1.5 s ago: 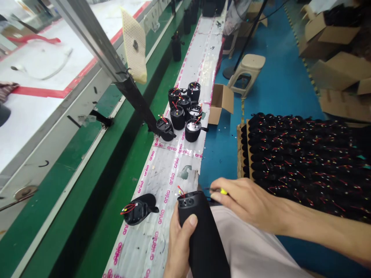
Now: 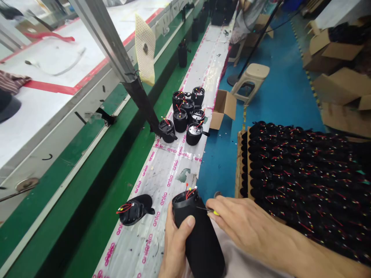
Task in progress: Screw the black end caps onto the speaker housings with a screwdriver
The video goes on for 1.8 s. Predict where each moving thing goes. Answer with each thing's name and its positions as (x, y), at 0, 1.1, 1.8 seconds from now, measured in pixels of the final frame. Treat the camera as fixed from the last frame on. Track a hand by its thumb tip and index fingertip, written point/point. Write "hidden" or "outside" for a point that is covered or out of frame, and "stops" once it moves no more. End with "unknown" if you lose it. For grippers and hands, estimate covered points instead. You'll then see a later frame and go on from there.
yellow and black hand tool: (215, 212) (202, 217) (208, 225)
black cylindrical speaker housing: (199, 235) (193, 232) (189, 232)
left hand: (191, 213)/(186, 197) (192, 216)/(169, 202) (176, 212)/(174, 204)
right hand: (216, 219)/(205, 209) (229, 233)/(205, 215) (206, 220)/(201, 222)

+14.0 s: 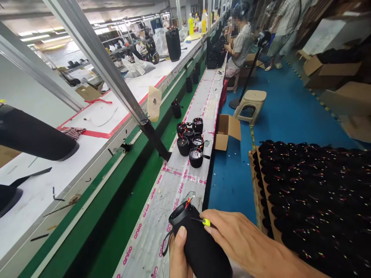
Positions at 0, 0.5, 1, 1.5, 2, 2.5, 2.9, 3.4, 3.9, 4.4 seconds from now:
yellow and black hand tool: (206, 222) (205, 222) (206, 222) (209, 233) (206, 228) (214, 227) (212, 227) (211, 226) (207, 226) (208, 222)
black cylindrical speaker housing: (197, 234) (197, 241) (196, 241) (196, 247) (194, 243) (198, 246) (200, 248) stops
right hand: (211, 229)/(202, 225) (209, 229)/(202, 228) (210, 226)/(203, 227) (214, 232)/(209, 237) (214, 235)/(208, 238) (214, 233)/(208, 228) (215, 228)/(215, 229) (228, 221)/(221, 227) (219, 221)/(217, 227) (205, 226)/(212, 220)

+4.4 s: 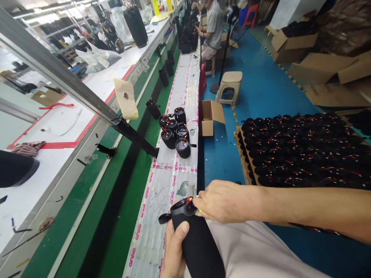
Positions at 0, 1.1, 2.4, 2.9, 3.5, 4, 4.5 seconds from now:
yellow and black hand tool: (199, 211) (203, 205) (205, 187) (195, 187) (205, 202) (205, 206) (203, 207)
left hand: (185, 221)/(183, 204) (183, 218)/(184, 206) (176, 219)/(187, 204) (188, 213)/(174, 197) (177, 213)/(186, 203) (183, 216)/(183, 200) (189, 219)/(186, 200)
right hand: (197, 216)/(203, 208) (199, 212)/(206, 205) (197, 196)/(190, 186) (188, 200)/(201, 200) (202, 209)/(212, 208) (204, 209)/(212, 206) (206, 209)/(212, 208)

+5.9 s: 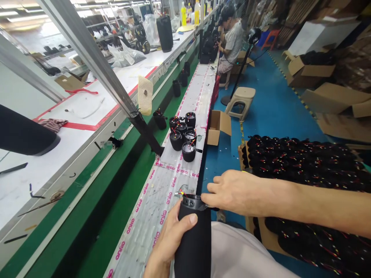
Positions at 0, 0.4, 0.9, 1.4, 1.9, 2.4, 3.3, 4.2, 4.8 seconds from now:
yellow and black hand tool: (209, 205) (223, 191) (223, 192) (208, 194) (210, 187) (207, 211) (202, 215) (198, 214) (194, 215)
left hand: (197, 213)/(199, 196) (200, 216)/(197, 195) (199, 214)/(192, 194) unknown
right hand: (220, 198)/(215, 202) (221, 197)/(219, 204) (218, 200)/(216, 203) (198, 202)/(198, 202) (201, 191)/(197, 189) (206, 216)/(204, 216) (210, 213)/(208, 220) (207, 215)/(203, 214) (214, 226)/(195, 208)

